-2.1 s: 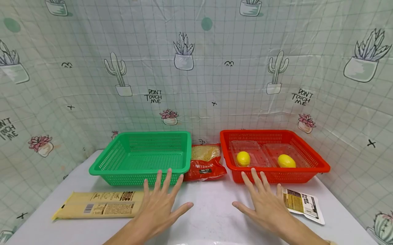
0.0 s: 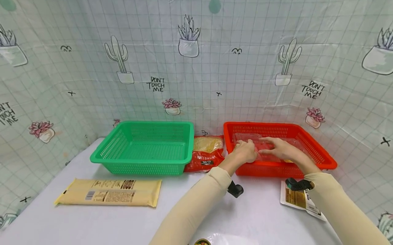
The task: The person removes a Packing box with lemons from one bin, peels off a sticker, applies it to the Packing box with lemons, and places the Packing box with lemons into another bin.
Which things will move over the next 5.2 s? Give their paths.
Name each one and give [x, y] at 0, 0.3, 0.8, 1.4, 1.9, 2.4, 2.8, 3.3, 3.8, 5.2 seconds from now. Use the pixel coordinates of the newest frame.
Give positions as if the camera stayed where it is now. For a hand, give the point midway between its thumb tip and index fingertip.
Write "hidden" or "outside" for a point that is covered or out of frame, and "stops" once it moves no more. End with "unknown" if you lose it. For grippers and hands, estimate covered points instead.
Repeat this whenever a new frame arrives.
clear plastic box with a lemon: [254, 146] [254, 145] [254, 145] [254, 139] [256, 139] [256, 140] [251, 141] [243, 145] [232, 152] [219, 175]
left hand: [253, 145] [253, 147] [256, 158] [255, 144] [250, 130] [246, 131] [240, 132] [231, 139] [215, 141] [194, 160]
right hand: [258, 146] [258, 147] [257, 147] [261, 138] [263, 131] [266, 123] [265, 123] [257, 127] [250, 136] [245, 164]

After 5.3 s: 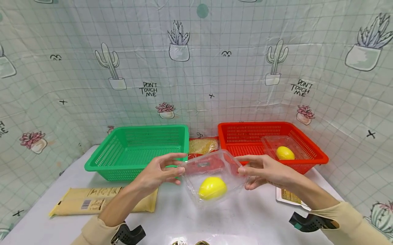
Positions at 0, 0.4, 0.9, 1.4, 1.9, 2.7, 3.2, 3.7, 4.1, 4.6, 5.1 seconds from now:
clear plastic box with a lemon: [212, 177] [209, 181] [208, 187] [208, 193] stops
left hand: [188, 162] [184, 165] [184, 172] [186, 177] [187, 177] [186, 179] [182, 182] [182, 205] [179, 216] outside outside
right hand: [239, 165] [238, 172] [239, 182] [238, 187] [237, 188] [235, 188] [237, 181] [227, 200] [217, 230] [212, 237] [212, 237]

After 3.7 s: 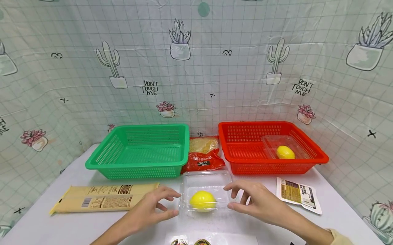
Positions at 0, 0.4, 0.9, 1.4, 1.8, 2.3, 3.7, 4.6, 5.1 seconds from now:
round black and gold sticker: [202, 242] [202, 242] [202, 242] [202, 242] [203, 241] [202, 239] [205, 234] [211, 208] [211, 192]
left hand: [182, 203] [179, 214] outside [195, 244] [196, 240] [195, 241] [194, 238] [199, 206] [204, 189]
right hand: [227, 198] [217, 228] [212, 235] [212, 235] [210, 238] [209, 236] [212, 228] [218, 206] [216, 190]

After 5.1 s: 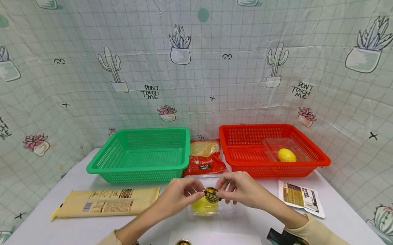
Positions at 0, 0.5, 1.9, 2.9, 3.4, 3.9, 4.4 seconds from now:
round black and gold sticker: [212, 195] [210, 187] [210, 187] stops
left hand: [205, 192] [206, 185] [208, 184] [209, 186] [206, 182] [205, 181] [208, 179]
right hand: [218, 193] [216, 184] [213, 185] [213, 186] [215, 183] [216, 181] [214, 179]

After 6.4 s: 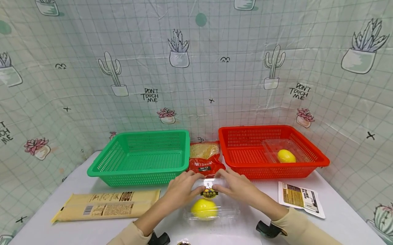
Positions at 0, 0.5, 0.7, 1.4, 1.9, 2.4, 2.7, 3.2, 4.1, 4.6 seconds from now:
left hand: [207, 182] [208, 186] [208, 186] [207, 185] [206, 183] [205, 185] [200, 183] [189, 181] stops
right hand: [215, 182] [214, 184] [214, 185] [215, 184] [215, 183] [216, 183] [221, 182] [233, 191] [235, 197] [238, 196]

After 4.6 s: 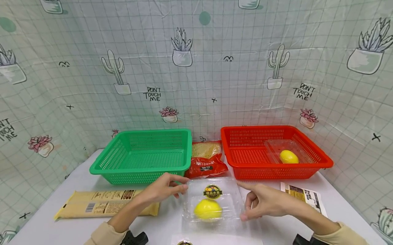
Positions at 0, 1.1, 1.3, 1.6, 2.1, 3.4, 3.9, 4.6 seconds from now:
clear plastic box with a lemon: [212, 200] [207, 177] [204, 171] [197, 163] [186, 154] [167, 149] stops
round black and gold sticker: [212, 191] [206, 169] [202, 162] [195, 154] [184, 143] [165, 143] [166, 144] [166, 148]
left hand: [190, 183] [182, 165] [177, 159] [172, 152] [162, 147] [154, 150] [155, 152] [157, 156]
right hand: [239, 196] [235, 174] [232, 167] [225, 158] [212, 141] [182, 135] [182, 136] [181, 140]

